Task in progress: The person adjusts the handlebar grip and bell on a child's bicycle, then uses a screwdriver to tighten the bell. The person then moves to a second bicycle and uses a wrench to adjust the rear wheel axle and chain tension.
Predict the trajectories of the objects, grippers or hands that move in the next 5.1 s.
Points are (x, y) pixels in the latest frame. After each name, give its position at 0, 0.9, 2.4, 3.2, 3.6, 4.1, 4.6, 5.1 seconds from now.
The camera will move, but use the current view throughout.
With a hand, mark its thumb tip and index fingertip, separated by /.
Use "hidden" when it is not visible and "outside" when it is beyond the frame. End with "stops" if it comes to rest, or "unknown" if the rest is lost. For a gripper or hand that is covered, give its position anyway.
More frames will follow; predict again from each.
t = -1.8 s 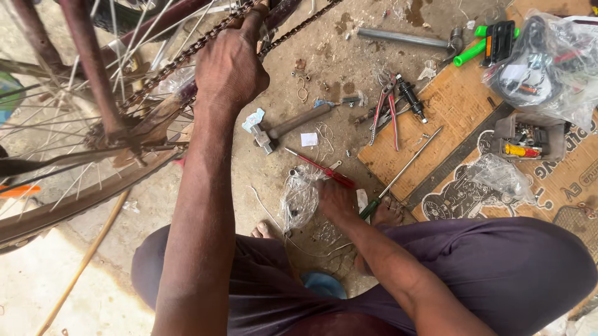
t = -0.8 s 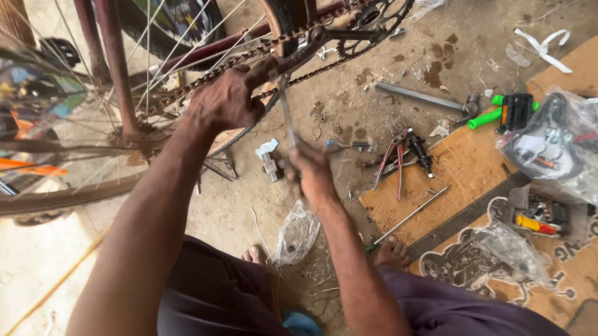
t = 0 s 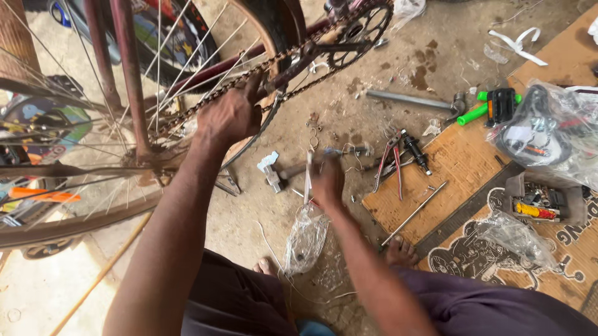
silver double-ended ring wrench: (307, 179) (285, 187) stops
left hand: (241, 113)/(258, 73) (263, 93)/(251, 105) (258, 104)/(264, 94) (254, 107)/(265, 72) (270, 81)/(267, 71) (266, 74)/(267, 87) (266, 85)/(260, 94) (241, 97)/(252, 86)
right hand: (310, 155)/(319, 143) (273, 94)/(279, 83) (279, 90)/(289, 72) (274, 103)/(285, 80) (290, 98)/(293, 86) (273, 106)/(267, 95) (264, 110)/(259, 91) (276, 100)/(287, 60)

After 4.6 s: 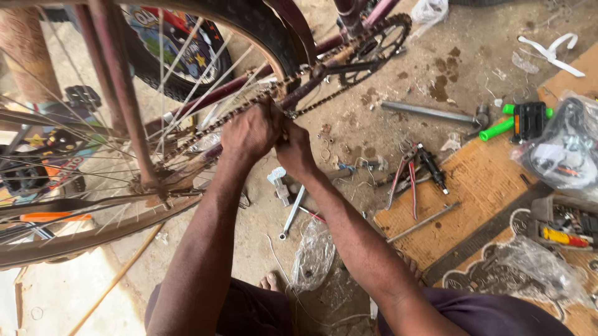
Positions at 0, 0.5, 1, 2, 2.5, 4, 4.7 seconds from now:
left hand: (276, 106)/(270, 113) (250, 119)/(262, 105) (256, 134)/(263, 120) (254, 130)/(264, 115) (261, 138)/(264, 120) (286, 136)/(273, 125) (288, 135)/(285, 132)
right hand: (275, 130)/(269, 112) (288, 119)/(298, 81) (282, 109)/(297, 76) (291, 103)/(293, 67) (305, 96)/(298, 76) (287, 118)/(293, 71) (292, 108)/(298, 78)

